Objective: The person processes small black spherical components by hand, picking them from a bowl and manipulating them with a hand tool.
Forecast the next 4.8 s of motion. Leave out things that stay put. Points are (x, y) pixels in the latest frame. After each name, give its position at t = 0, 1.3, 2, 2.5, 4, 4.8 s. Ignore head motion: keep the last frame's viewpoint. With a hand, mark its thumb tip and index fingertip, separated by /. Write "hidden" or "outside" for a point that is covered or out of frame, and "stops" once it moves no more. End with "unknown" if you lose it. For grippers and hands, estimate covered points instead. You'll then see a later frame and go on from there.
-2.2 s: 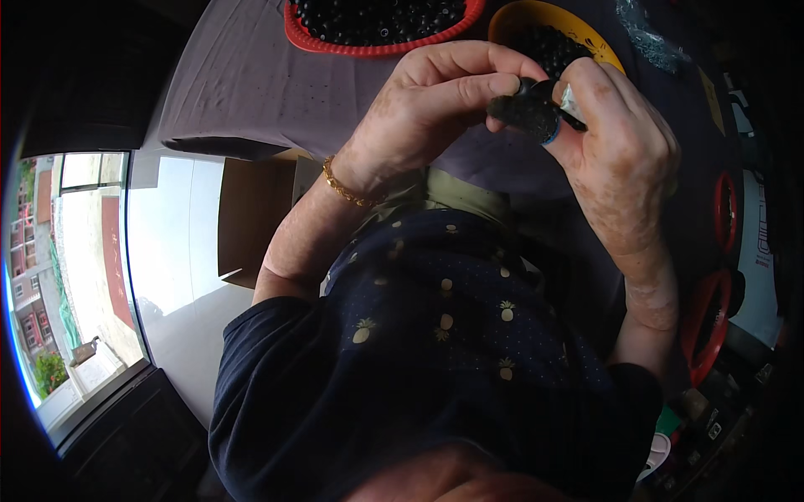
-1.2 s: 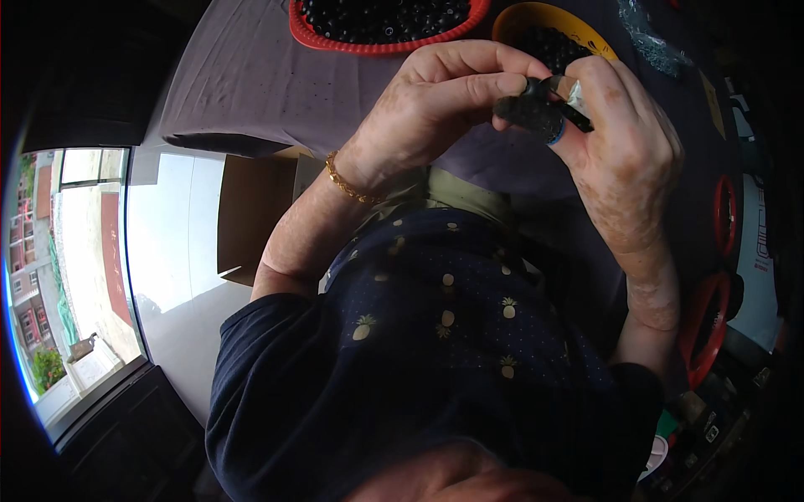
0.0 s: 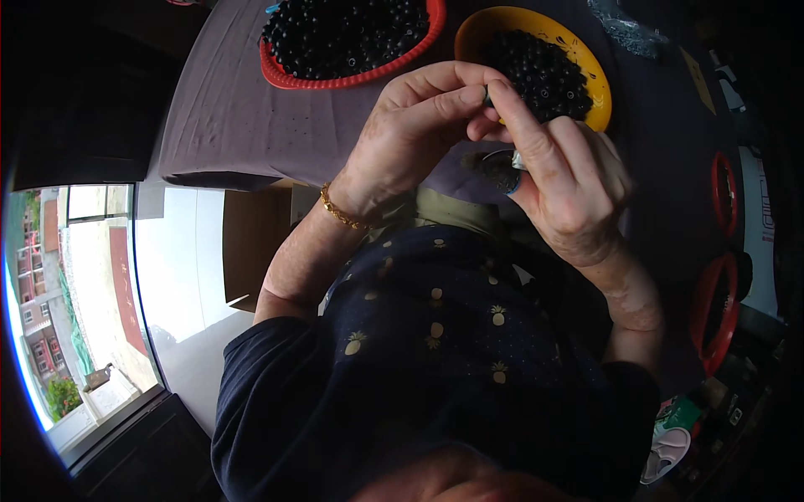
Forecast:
small knife with taped handle: (516, 159) (458, 239) (482, 147) (441, 99) outside outside
small black round component: hidden hidden hidden (420, 90) outside (392, 10)
left hand: (470, 86)/(503, 81) (359, 18)/(362, 8) (382, 58)/(384, 48) (406, 96)/(426, 97) outside (369, 4)/(411, 9)
right hand: (521, 140)/(501, 94) (445, 244)/(437, 241) (475, 167)/(459, 148) (419, 117)/(407, 75) (399, 29)/outside (397, 33)/outside

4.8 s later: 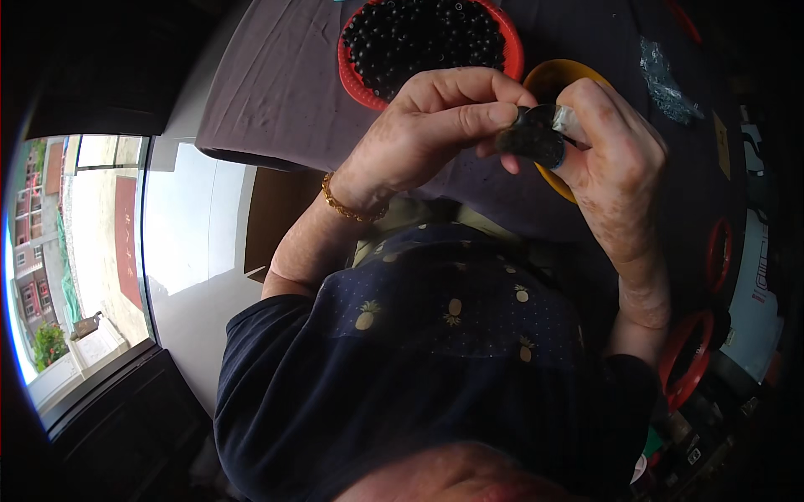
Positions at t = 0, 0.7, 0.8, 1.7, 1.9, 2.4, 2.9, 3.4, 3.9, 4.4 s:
small knife with taped handle: (562, 122) (550, 130) (546, 135) (555, 130) (549, 129) (556, 132) (557, 135) (547, 130) stops
small black round component: (523, 114) (518, 126) (518, 129) (518, 128) (511, 126) (519, 119) (514, 112) (519, 121) stops
left hand: (509, 105)/(534, 114) (505, 117)/(530, 125) (504, 122)/(529, 126) (500, 114)/(532, 123) (496, 113)/(528, 122) (498, 99)/(529, 108) (500, 95)/(529, 106) (509, 110)/(533, 114) stops
right hand: (517, 133)/(569, 113) (511, 151)/(558, 124) (512, 156)/(554, 129) (503, 153)/(564, 124) (500, 148)/(561, 124) (505, 148)/(561, 127) (514, 148)/(559, 122) (527, 139)/(555, 121) (523, 141)/(557, 122) (519, 143)/(556, 122)

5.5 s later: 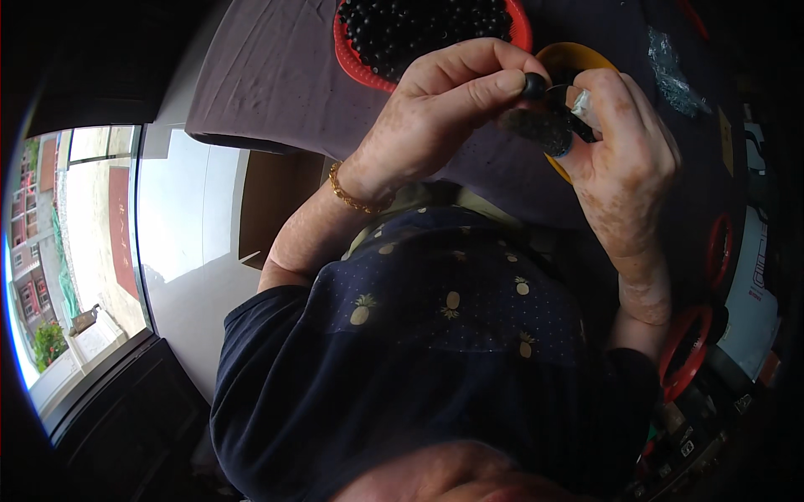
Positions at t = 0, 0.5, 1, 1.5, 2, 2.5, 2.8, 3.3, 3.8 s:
small knife with taped handle: (578, 107) (570, 102) (582, 114) (553, 167) (577, 110) (558, 88) (561, 88) (559, 90) (564, 101)
small black round component: (534, 87) (538, 87) (540, 85) (526, 79) (518, 68) (517, 71) (519, 72) stops
left hand: (515, 72)/(545, 72) (518, 77)/(550, 78) (519, 71)/(550, 69) (505, 70)/(538, 67) (494, 62)/(525, 56) (495, 68)/(526, 52) (497, 69)/(531, 54) (498, 74)/(532, 59) (501, 66)/(537, 63)
right hand: (528, 117)/(579, 89) (528, 105)/(573, 84) (537, 109)/(578, 90) (514, 152)/(542, 78) (535, 113)/(570, 67) (516, 89)/(555, 62) (524, 88)/(558, 63) (528, 90)/(558, 78) (519, 106)/(563, 70)

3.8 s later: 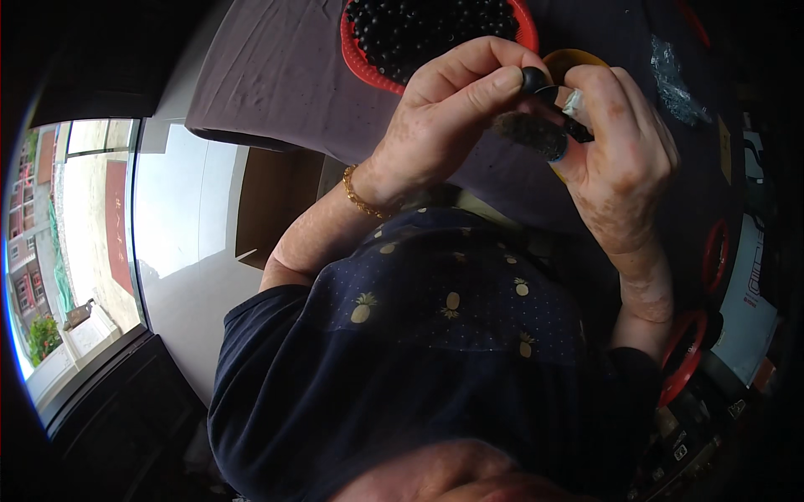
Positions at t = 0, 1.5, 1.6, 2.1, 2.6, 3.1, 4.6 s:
small knife with taped handle: (570, 108) (570, 99) (565, 102) (559, 100) (552, 117) (553, 105) (550, 155)
small black round component: (533, 80) (525, 95) (522, 94) (522, 91) (524, 107) (520, 105) (518, 78)
left hand: (511, 71)/(546, 69) (517, 56)/(534, 113) (514, 55)/(536, 109) (508, 59)/(532, 105) (518, 69)/(531, 117) (526, 83)/(525, 125) (494, 58)/(540, 72)
right hand: (527, 111)/(571, 77) (516, 105)/(570, 84) (515, 109)/(565, 86) (524, 108)/(563, 90) (517, 127)/(557, 100) (509, 121)/(556, 83) (515, 144)/(540, 85)

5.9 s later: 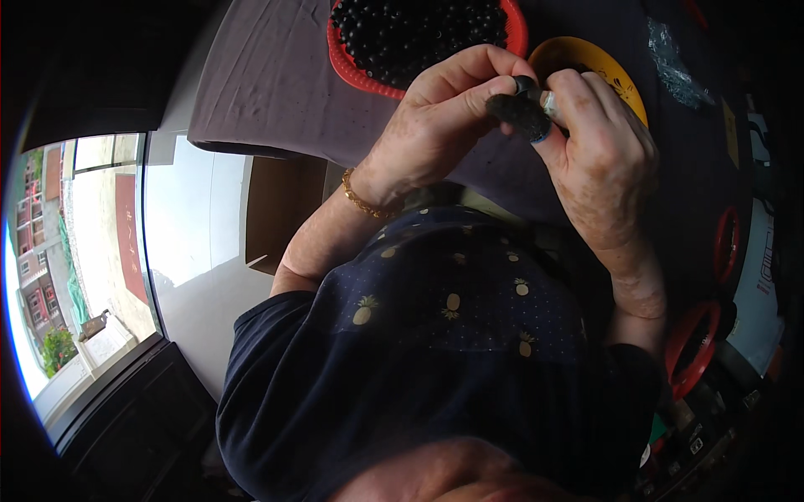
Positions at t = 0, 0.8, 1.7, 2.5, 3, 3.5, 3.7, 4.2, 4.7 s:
small knife with taped handle: (546, 102) hidden (561, 122) (536, 134) (544, 99) (550, 104) (549, 103) (537, 127) (556, 105)
small black round component: hidden hidden (483, 80) (503, 96) (511, 97) (517, 100) (518, 98) (508, 84) (513, 87)
left hand: (504, 78)/(533, 78) (536, 94)/(544, 80) (475, 70)/(485, 72) (487, 87)/(518, 91) (491, 85)/(526, 92) (493, 87)/(527, 94) (494, 88)/(530, 94) (486, 74)/(524, 77) (495, 78)/(532, 80)
right hand: (511, 104)/(554, 97) (605, 135)/(617, 132) (541, 117)/(548, 99) (506, 121)/(522, 87) (513, 119)/(549, 88) (526, 117)/(557, 96) (518, 113)/(558, 97) (499, 122)/(545, 120) (503, 117)/(556, 91)

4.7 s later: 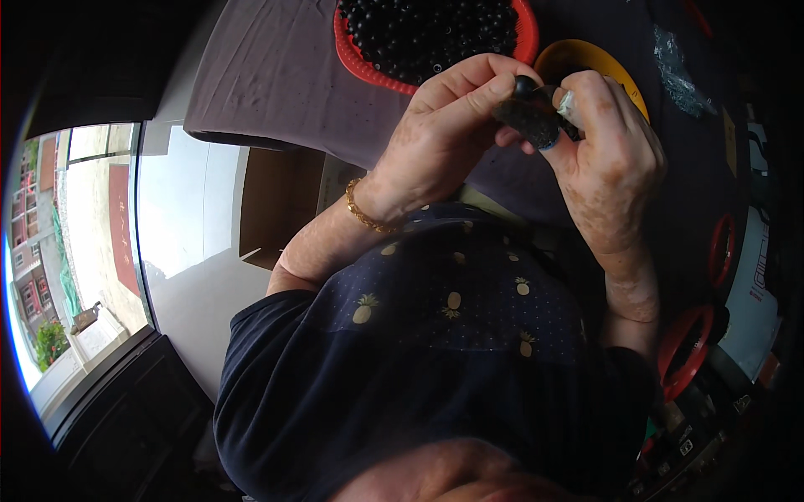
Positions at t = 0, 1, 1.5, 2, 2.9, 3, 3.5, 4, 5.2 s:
small knife with taped handle: (564, 107) (554, 122) (534, 156) (578, 132) (643, 137) (649, 138) (674, 142) (570, 82) (553, 76)
left hand: (507, 77)/(542, 81) (504, 75)/(537, 80) (499, 72)/(529, 73) (508, 76)/(533, 72) (486, 53)/(486, 51) (490, 48)/(492, 48) (489, 52)/(488, 49) (492, 51)/(516, 57) (492, 57)/(528, 58)
right hand: (511, 115)/(565, 93) (525, 119)/(558, 110) (506, 138)/(528, 81) (555, 111)/(571, 70) (588, 123)/(602, 98) (585, 126)/(598, 101) (642, 126)/(655, 106) (554, 85)/(557, 56) (507, 93)/(547, 49)

